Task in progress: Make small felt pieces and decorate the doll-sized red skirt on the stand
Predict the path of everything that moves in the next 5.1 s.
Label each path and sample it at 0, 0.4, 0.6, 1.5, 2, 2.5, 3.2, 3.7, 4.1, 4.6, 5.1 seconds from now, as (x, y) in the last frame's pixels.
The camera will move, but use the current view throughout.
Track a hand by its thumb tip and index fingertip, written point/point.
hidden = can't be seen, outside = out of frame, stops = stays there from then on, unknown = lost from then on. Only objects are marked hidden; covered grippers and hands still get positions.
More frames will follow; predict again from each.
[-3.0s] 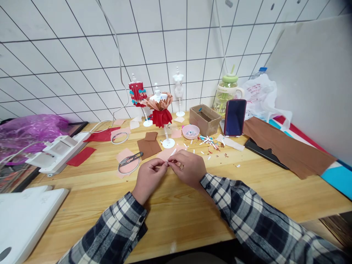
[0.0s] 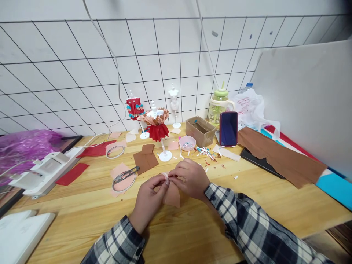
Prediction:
long pink felt strip: (172, 194) (170, 198) (168, 196) (166, 195) (168, 196) (168, 195) (169, 180) (169, 175) stops
left hand: (171, 181)/(173, 180) (171, 183)/(174, 184) (171, 182)/(173, 186) (168, 181)/(168, 187) (169, 182)/(171, 187) (168, 181)/(170, 185) (163, 181)/(165, 184) (167, 180)/(168, 184) (167, 182)/(169, 185) (167, 184)/(170, 188) (166, 181)/(167, 187)

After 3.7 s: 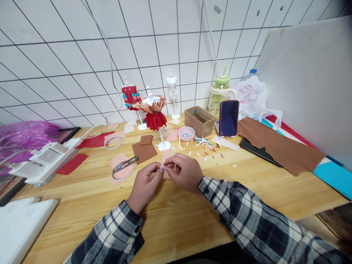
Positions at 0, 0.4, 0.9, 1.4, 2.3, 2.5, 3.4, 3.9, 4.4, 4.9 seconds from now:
long pink felt strip: (167, 164) (167, 161) (168, 164) (166, 162) (167, 162) (165, 164) (167, 159) (167, 166) (169, 177) (154, 185)
white tape backing strip: (163, 160) (163, 159) (164, 162) (162, 161) (163, 160) (162, 160) (163, 160) (164, 166) (177, 154) (186, 143)
left hand: (164, 169)/(165, 173) (165, 170)/(166, 173) (165, 172)/(167, 177) (163, 169)/(164, 175) (159, 172)/(166, 174) (161, 171)/(166, 171) (165, 171)/(169, 173) (165, 173)/(167, 177) (161, 176)/(160, 182) (143, 178)/(146, 181)
right hand: (167, 168)/(164, 166) (167, 169)/(166, 168) (167, 171)/(166, 172) (166, 170)/(164, 169) (165, 170)/(163, 169) (165, 170)/(164, 167) (166, 171)/(165, 170) (168, 171)/(169, 170) (184, 150)/(184, 150) (190, 148)/(183, 143)

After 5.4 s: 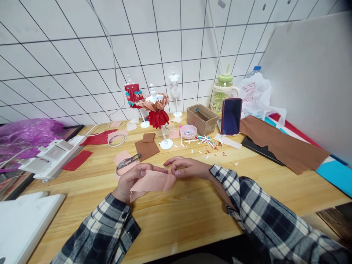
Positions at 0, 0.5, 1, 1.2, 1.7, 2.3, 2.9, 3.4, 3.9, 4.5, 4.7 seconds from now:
long pink felt strip: (153, 182) (158, 180) (155, 180) (162, 177) (166, 176) (168, 176) (169, 176) (170, 178) (171, 177) (162, 181) (169, 179)
left hand: (146, 173)/(148, 177) (148, 171)/(149, 174) (142, 169)/(144, 174) (148, 170)/(146, 174) (150, 173)/(150, 174) (152, 176)/(152, 176) (152, 175)/(154, 175) (150, 176)/(157, 176) (147, 182)/(158, 177) (149, 175)/(156, 167) (168, 170)/(170, 162)
right hand: (172, 175)/(176, 177) (175, 184)/(169, 171) (172, 184)/(173, 180) (180, 178)/(179, 175) (187, 171)/(184, 168) (190, 167)/(188, 167) (188, 168)/(186, 167) (189, 170)/(186, 171) (201, 173)/(189, 172) (175, 176)/(178, 173) (178, 173)/(178, 170)

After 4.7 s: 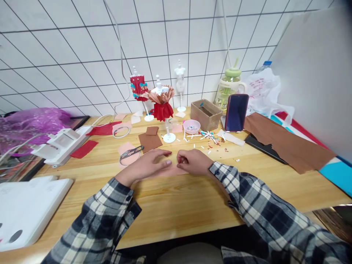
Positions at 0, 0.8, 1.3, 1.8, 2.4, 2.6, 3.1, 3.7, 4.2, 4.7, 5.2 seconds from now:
long pink felt strip: (169, 171) (176, 163) (175, 163) (173, 160) (173, 162) (172, 160) (172, 155) (175, 166) (173, 163) (174, 161) (176, 166)
left hand: (169, 162)/(171, 155) (172, 162)/(170, 165) (170, 162)/(167, 164) (165, 159)/(162, 162) (164, 161)/(164, 160) (163, 160)/(160, 164) (155, 159)/(153, 161) (171, 167)/(167, 176) (168, 161)/(167, 159) (166, 155)/(165, 161) (171, 160)/(172, 162)
right hand: (179, 166)/(179, 163) (180, 161)/(179, 156) (180, 159)/(181, 160) (183, 155)/(184, 157) (180, 159)/(181, 160) (182, 157)/(183, 158) (190, 148)/(190, 150) (171, 173)/(166, 156) (181, 158)/(180, 157) (181, 155)/(179, 149) (176, 160)/(177, 159)

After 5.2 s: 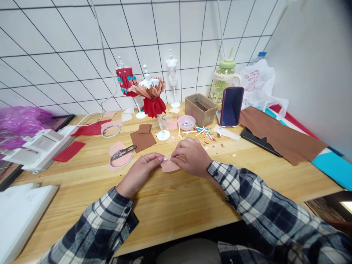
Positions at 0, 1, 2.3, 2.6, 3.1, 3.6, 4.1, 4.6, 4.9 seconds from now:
long pink felt strip: (171, 165) (172, 168) (172, 167) (171, 166) (171, 154) (170, 153) (171, 166) (163, 158) (163, 156)
white tape backing strip: (167, 159) (167, 160) (169, 159) (168, 159) (173, 146) (198, 127) hidden hidden hidden
left hand: (165, 159)/(166, 161) (170, 162)/(169, 165) (168, 162)/(169, 165) (168, 161)/(169, 164) (159, 155)/(158, 158) (150, 154)/(149, 152) (146, 160)/(152, 161) (143, 154)/(143, 147) (137, 152)/(140, 153)
right hand: (171, 159)/(172, 158) (169, 161)/(169, 160) (171, 160)/(171, 161) (170, 160)/(171, 161) (185, 143)/(185, 145) (197, 131)/(194, 123) (177, 152)/(168, 138) (175, 160)/(176, 162) (179, 155)/(180, 159)

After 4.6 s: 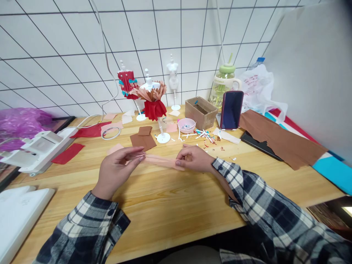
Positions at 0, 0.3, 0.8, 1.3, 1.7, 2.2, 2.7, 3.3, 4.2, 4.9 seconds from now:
long pink felt strip: (163, 161) (163, 160) (169, 182) (170, 182) (169, 173) (168, 168) (169, 164) (174, 165) (172, 167) (171, 172)
left hand: (143, 157)/(143, 150) (137, 155)/(140, 156) (164, 174)/(173, 173) (165, 178)/(164, 183) (159, 171)/(157, 176) (158, 168)/(155, 172) (156, 166)/(155, 166) (162, 169)/(160, 171) (163, 166)/(163, 168) (161, 170)/(164, 168)
right hand: (175, 164)/(176, 165) (179, 159)/(181, 162) (174, 181)/(178, 184) (173, 180)/(173, 181) (175, 171)/(175, 171) (178, 163)/(178, 165) (182, 157)/(181, 160) (185, 160)/(177, 154) (175, 165)/(172, 160) (170, 168)/(170, 167)

